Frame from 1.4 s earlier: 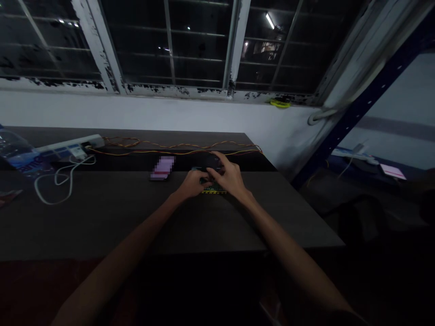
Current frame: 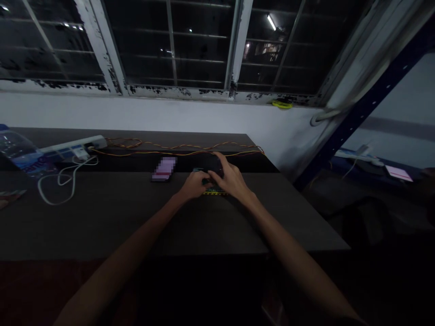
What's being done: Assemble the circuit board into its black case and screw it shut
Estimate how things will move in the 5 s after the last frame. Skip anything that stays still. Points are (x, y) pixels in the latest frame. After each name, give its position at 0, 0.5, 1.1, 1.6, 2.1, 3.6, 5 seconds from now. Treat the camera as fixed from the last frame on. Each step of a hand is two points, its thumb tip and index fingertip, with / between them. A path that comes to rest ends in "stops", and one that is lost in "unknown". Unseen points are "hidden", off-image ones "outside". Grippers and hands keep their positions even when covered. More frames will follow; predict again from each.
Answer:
small dark-handled screwdriver: (218, 168) (216, 167) (217, 167) (217, 166) (218, 167) (252, 152) (206, 161)
left hand: (210, 184)/(214, 184) (210, 184)/(213, 183) (211, 184)/(215, 184) (212, 182)/(213, 182) (212, 183)/(214, 180) (235, 181)/(235, 182) (201, 176)/(203, 175)
right hand: (213, 172)/(213, 151) (212, 173)/(211, 151) (212, 171)/(211, 151) (211, 171)/(211, 151) (213, 170)/(212, 152) (246, 149)/(253, 131) (199, 161)/(199, 148)

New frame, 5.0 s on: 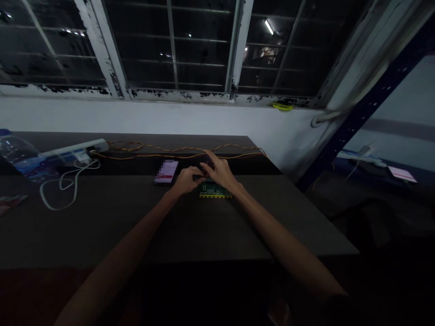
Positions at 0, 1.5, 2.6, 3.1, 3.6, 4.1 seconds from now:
right hand: (202, 165)/(202, 151) (201, 164)/(201, 151) (202, 164)/(204, 159) (204, 166)/(204, 168) stops

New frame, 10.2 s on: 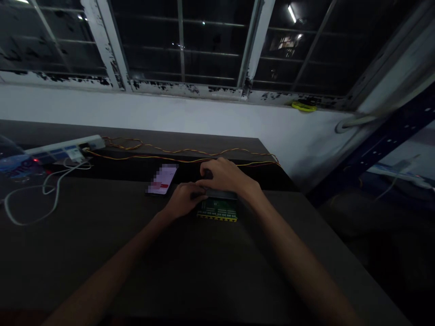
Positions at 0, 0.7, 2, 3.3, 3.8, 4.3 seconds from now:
right hand: (198, 182)/(204, 178) (199, 182)/(205, 180) (198, 181)/(200, 175) (199, 175)/(199, 171) (201, 177)/(199, 174) (202, 179)/(200, 175)

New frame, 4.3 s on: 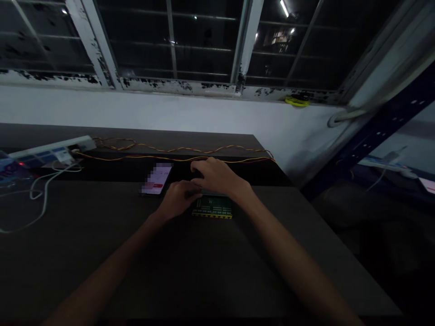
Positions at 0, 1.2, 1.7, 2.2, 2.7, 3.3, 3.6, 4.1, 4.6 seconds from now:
small dark-handled screwdriver: (197, 173) (195, 174) (198, 173) (199, 170) (205, 163) (270, 181) (284, 180) (257, 198) (258, 203)
left hand: (200, 195)/(201, 193) (200, 194)/(201, 194) (199, 192)/(200, 191) (201, 191)/(200, 189) (200, 193)/(200, 193) (227, 204)/(227, 206) (241, 201)/(242, 203) (239, 204)/(238, 205) (222, 190)/(222, 187)
right hand: (196, 178)/(194, 174) (196, 179)/(190, 172) (195, 180)/(193, 172) (201, 175)/(192, 165) (206, 169)/(199, 161) (268, 181)/(265, 179) (273, 179)/(279, 180) (248, 191)/(259, 200) (247, 191)/(256, 200)

